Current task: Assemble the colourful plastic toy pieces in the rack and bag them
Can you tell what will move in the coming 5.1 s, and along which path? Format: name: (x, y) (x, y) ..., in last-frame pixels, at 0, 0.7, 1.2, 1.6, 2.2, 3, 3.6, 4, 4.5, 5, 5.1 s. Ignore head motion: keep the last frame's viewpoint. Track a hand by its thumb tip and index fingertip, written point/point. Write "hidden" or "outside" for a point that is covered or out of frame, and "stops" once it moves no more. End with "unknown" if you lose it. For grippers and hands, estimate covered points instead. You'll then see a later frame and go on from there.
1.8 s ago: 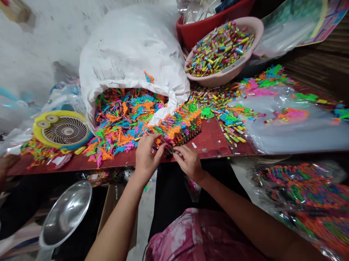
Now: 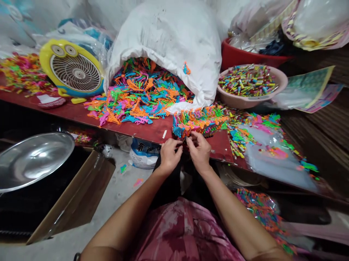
left hand: (181, 147)/(183, 144) (180, 143)/(177, 139) (183, 140)/(179, 144) (183, 141)/(176, 146) (181, 142)/(176, 146) (182, 142)/(181, 140) (183, 141)/(179, 142) (192, 138)/(186, 127) (189, 130)/(189, 127) stops
right hand: (188, 138)/(189, 133) (190, 137)/(188, 139) (190, 136)/(189, 141) (191, 137)/(191, 142) (190, 137)/(190, 141) (193, 137)/(193, 127) (199, 128)/(191, 117) (193, 125)/(184, 123) (195, 125)/(189, 126) stops

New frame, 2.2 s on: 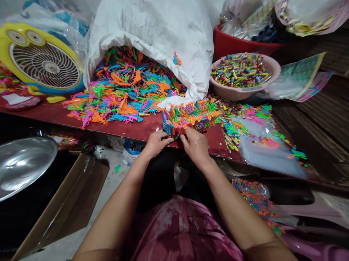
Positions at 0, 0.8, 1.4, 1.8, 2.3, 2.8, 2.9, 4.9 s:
black rack filled with colourful plastic toy pieces: (190, 118) (191, 117) (185, 119) (190, 119) (193, 117) (193, 117) (193, 117) (206, 124)
left hand: (173, 140)/(169, 144) (175, 139)/(174, 137) (176, 139)/(172, 139) (184, 135)/(177, 124) (180, 127)/(181, 124) (181, 128)/(180, 125) (181, 128)/(180, 125) (186, 138)/(185, 133)
right hand: (183, 134)/(183, 139) (185, 134)/(185, 124) (191, 125)/(181, 113) (185, 122)/(175, 119) (187, 122)/(180, 122) (189, 123)/(180, 123) (189, 123)/(180, 123) (203, 148)/(201, 149)

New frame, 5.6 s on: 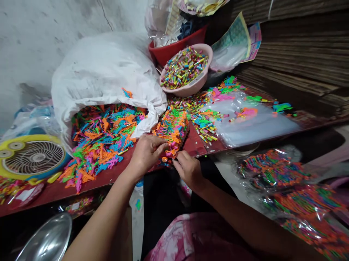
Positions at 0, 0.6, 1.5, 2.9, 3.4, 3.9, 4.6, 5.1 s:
black rack filled with colourful plastic toy pieces: (172, 132) (172, 133) (171, 134) (167, 141) (166, 141) (162, 143) (164, 140) (162, 139)
left hand: (169, 145)/(169, 148) (169, 151)/(164, 153) (168, 151)/(165, 143) (167, 162)/(148, 152) (167, 166)/(149, 153) (164, 165)/(136, 155) (152, 163)/(150, 161) (152, 163)/(149, 161)
right hand: (175, 160)/(174, 161) (176, 161)/(173, 158) (175, 160)/(173, 162) (176, 162)/(176, 162) (171, 163)/(172, 165) (170, 162)/(171, 164) (168, 160)/(171, 162) (166, 161)/(168, 162)

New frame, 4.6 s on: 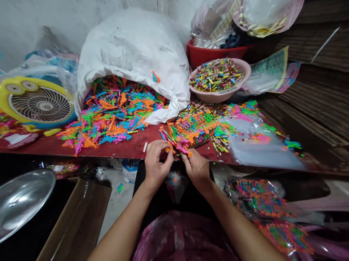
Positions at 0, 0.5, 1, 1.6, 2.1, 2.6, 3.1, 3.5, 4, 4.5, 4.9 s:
black rack filled with colourful plastic toy pieces: (187, 133) (187, 132) (187, 129) (186, 130) (188, 130) (186, 131) (188, 131) (188, 131) (187, 132) (190, 131) (193, 128)
left hand: (170, 151)/(171, 148) (170, 151)/(170, 148) (169, 150)/(169, 145) (166, 148)/(170, 139) (175, 150)/(174, 138) (176, 150)/(173, 139) (176, 145)/(171, 137) (177, 143)/(172, 135) (179, 143)/(171, 130) (180, 139)/(179, 137) (182, 140)/(182, 137)
right hand: (183, 154)/(183, 156) (181, 153)/(181, 155) (182, 152)/(181, 155) (180, 149)/(180, 151) (178, 150)/(178, 151) (179, 152)/(177, 151) (177, 153)/(176, 151) (176, 151)/(176, 153) (184, 157)/(180, 156) (194, 148)/(191, 147) (186, 148)/(184, 146)

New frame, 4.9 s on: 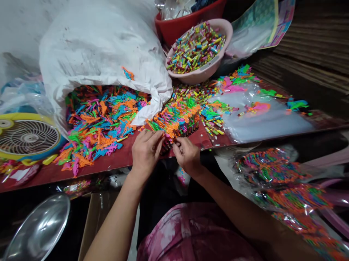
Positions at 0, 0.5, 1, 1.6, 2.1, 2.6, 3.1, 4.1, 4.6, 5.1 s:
black rack filled with colourful plastic toy pieces: (176, 121) (172, 121) (172, 121) (173, 118) (174, 119) (172, 130) (171, 127) (166, 125) (157, 124) (151, 127)
left hand: (164, 138)/(164, 134) (162, 141)/(163, 136) (161, 142)/(162, 139) (167, 137)/(163, 132) (168, 133)/(166, 128) (150, 151)/(138, 141) (166, 147)/(154, 135) (154, 139)/(147, 132) (143, 135)/(136, 129) (152, 143)/(139, 133)
right hand: (174, 144)/(174, 142) (173, 143)/(172, 144) (171, 141)/(172, 147) (170, 140)/(171, 147) (171, 140)/(170, 145) (204, 134)/(201, 122) (196, 137)/(193, 118) (198, 135)/(196, 114) (190, 142)/(184, 122) (177, 133)/(176, 134)

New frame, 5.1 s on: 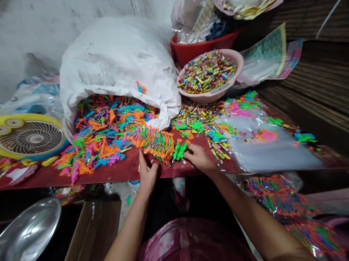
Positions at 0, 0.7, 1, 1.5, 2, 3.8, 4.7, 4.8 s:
black rack filled with colourful plastic toy pieces: (157, 144) (150, 146) (142, 150) (138, 152) (150, 150) (149, 146) (152, 144) (152, 143)
left hand: (156, 160)/(144, 148) (148, 167)/(141, 154) (144, 179)/(135, 165) (136, 174)/(134, 165) (136, 163)/(138, 158) (114, 165)/(119, 154) (121, 151)/(130, 142) (120, 150)/(130, 141)
right hand: (182, 154)/(181, 155) (168, 170)/(165, 168) (158, 182)/(150, 177) (168, 156)/(166, 153) (177, 148)/(175, 135) (178, 137)/(175, 133) (170, 128)/(164, 130) (170, 128)/(165, 129)

